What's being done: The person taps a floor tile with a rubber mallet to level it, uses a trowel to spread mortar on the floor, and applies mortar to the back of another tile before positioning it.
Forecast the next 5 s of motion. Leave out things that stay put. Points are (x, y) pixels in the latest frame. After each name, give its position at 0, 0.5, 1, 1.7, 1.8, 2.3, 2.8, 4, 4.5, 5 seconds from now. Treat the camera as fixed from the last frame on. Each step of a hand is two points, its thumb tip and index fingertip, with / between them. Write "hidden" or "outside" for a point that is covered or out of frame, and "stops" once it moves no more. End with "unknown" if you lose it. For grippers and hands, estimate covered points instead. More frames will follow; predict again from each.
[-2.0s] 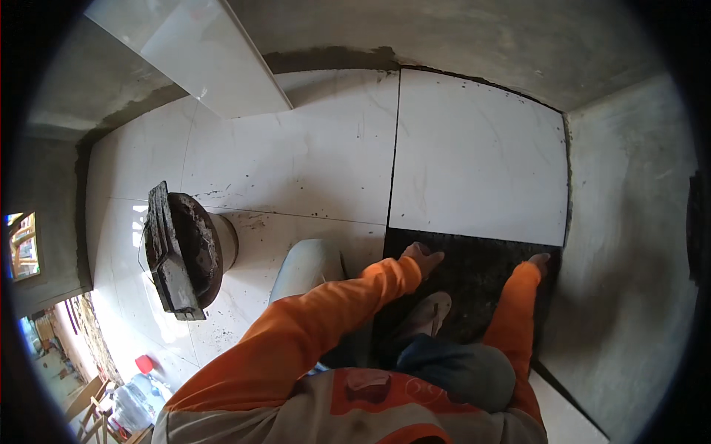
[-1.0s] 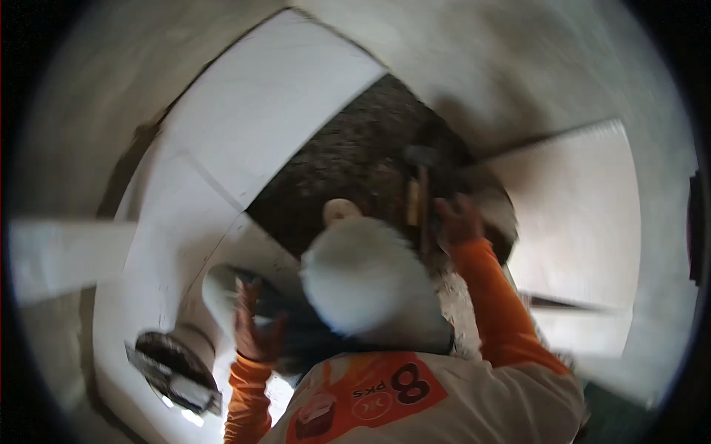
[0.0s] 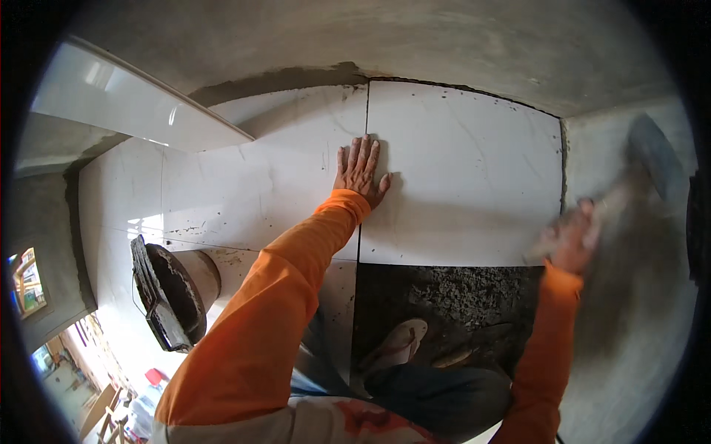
rubber mallet with wooden handle: (631, 181) (462, 144) (465, 156) (538, 158) (479, 163) (561, 170) (525, 146) (536, 203) stops
left hand: (384, 175)/(375, 141) (393, 177)/(382, 143) (393, 178)/(380, 145) (399, 120)/(383, 87) (396, 114)/(377, 84) (407, 175)/(398, 141) (401, 194)/(391, 160) (307, 340)/(296, 312) (283, 184)/(263, 163) (271, 210)/(254, 192)
right hand: (594, 212)/(574, 210) (481, 171)/(467, 191) (483, 190)/(473, 207) (503, 187)/(484, 213) (493, 190)/(478, 217) (537, 189)/(515, 192) (483, 184)/(466, 208) (444, 388)/(453, 394) (444, 374)/(453, 379) (468, 350)/(476, 357)

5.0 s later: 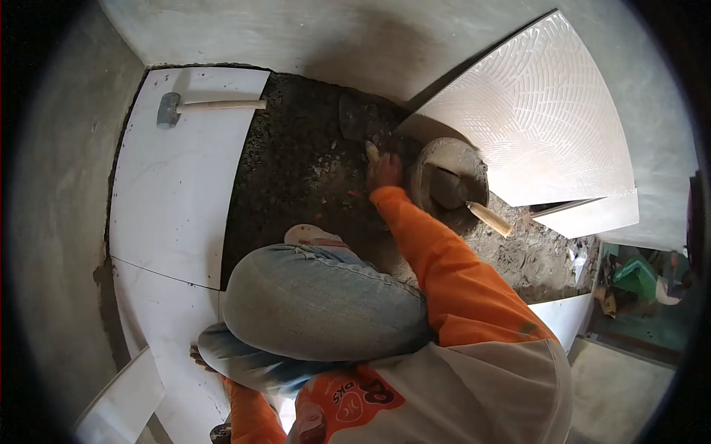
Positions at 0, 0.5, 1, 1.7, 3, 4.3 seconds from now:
narrow metal scraper: hidden hidden hidden (126, 246) (122, 259) (231, 281)
right hand: (371, 165)/(384, 155) (390, 221)/(403, 210) (377, 154)/(392, 138) (134, 253)/(144, 244) (133, 265)/(129, 250) (238, 286)/(235, 268)

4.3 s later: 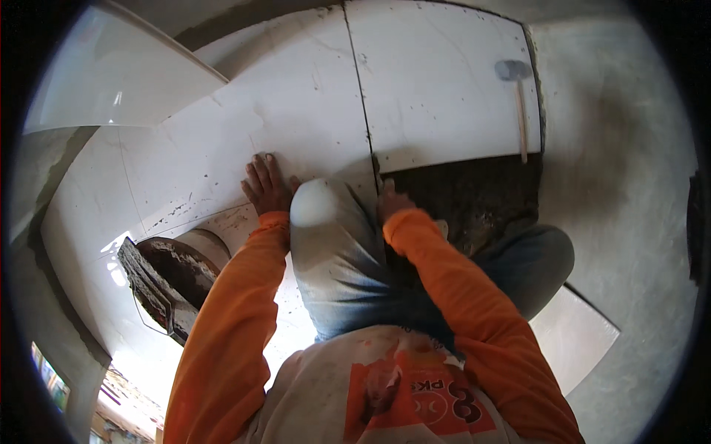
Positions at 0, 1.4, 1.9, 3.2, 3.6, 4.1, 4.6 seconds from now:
rubber mallet with wooden handle: (520, 98) (520, 98) (534, 84) (485, 85) (521, 66) (513, 68) (508, 58)
right hand: (383, 191)/(393, 178) (531, 163)/(542, 153) (519, 102)/(508, 111) (476, 106)/(469, 118) (501, 87)/(488, 94) (487, 93)/(471, 98) (484, 89)/(470, 93)

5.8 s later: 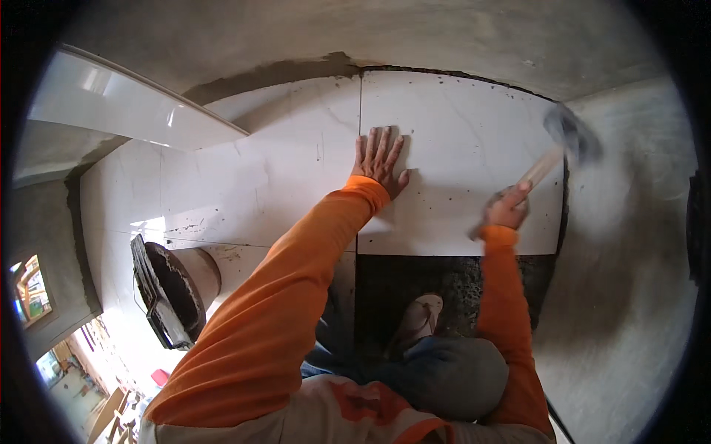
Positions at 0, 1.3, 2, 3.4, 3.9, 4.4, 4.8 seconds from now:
rubber mallet with wooden handle: (548, 163) (524, 183) (520, 296) (511, 266) (518, 318) (653, 187) (580, 170)
left hand: (406, 171)/(400, 135) (434, 259)/(435, 211) (414, 249)/(427, 220) (414, 93)/(379, 78) (542, 117)/(526, 92) (493, 319)/(499, 313) (417, 143)/(400, 112)
right hand: (522, 184)/(498, 188) (516, 220)/(499, 237) (511, 288)/(506, 279) (499, 290)/(482, 297) (507, 332)/(499, 336) (617, 201)/(604, 201) (543, 186)/(526, 186)

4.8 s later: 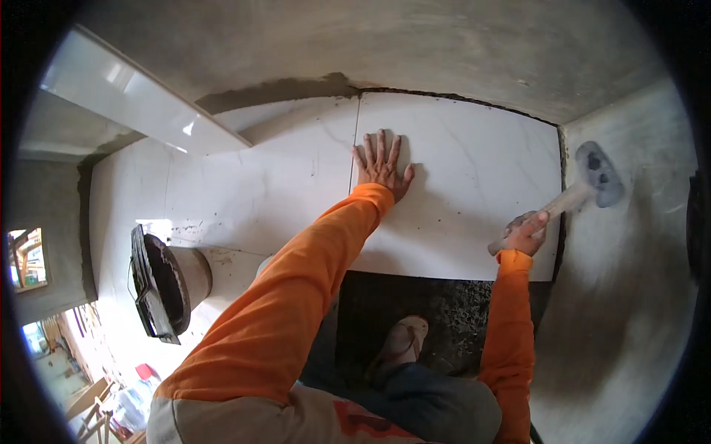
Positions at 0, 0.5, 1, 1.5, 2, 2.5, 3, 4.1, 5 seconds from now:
rubber mallet with wooden handle: (575, 194) (519, 203) (510, 276) (502, 340) stops
large white marble-look floor tile: (455, 189) (455, 189) (455, 189) (455, 189) (460, 178) (442, 180) (456, 186) (474, 204) (478, 100)
left hand: (410, 167)/(396, 136) (399, 180)/(385, 148) (398, 272)/(399, 228) (388, 268)/(415, 248) (386, 257)/(407, 245) (387, 259)/(401, 249) (390, 266)/(406, 255) (391, 282)/(416, 272) (403, 28)/(411, 8)
right hand: (535, 209)/(519, 211) (507, 230)/(490, 248) (497, 303)/(473, 313) (514, 268)/(494, 275) (508, 259)/(491, 264) (507, 262)/(492, 266) (507, 269)/(491, 270) (506, 271)/(510, 263) (659, 189)/(618, 189)

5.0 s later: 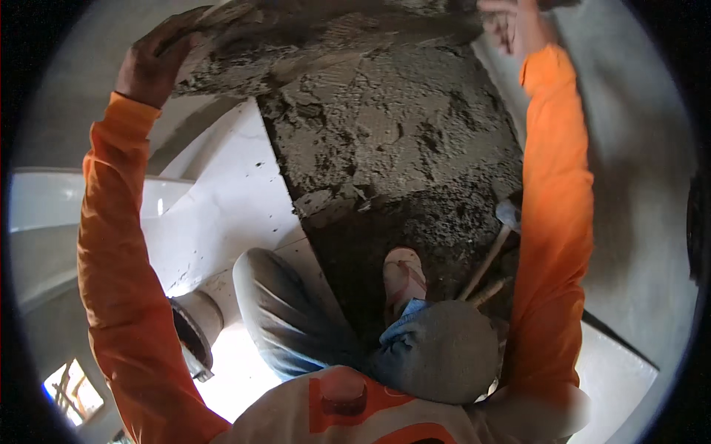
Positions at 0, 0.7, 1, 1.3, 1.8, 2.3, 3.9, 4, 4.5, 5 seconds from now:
large white marble-look floor tile: (322, 33) outside outside (349, 7) (343, 3) (346, 6) (327, 2) (334, 1) (340, 2) outside
wide mortar trowel with wooden handle: (502, 283) (502, 283) (502, 283) (508, 283) outside (424, 51) (521, 11) outside (444, 35) outside
left hand: (192, 36)/(194, 19) outside outside outside outside outside outside outside outside outside
right hand: outside/(490, 13) (438, 303)/(453, 300) (487, 277)/(500, 283) (487, 270)/(495, 277) outside (414, 69)/(411, 87) (490, 46)/(500, 49) (493, 7)/(517, 17) (474, 59)/(468, 49) (436, 19)/(440, 3)

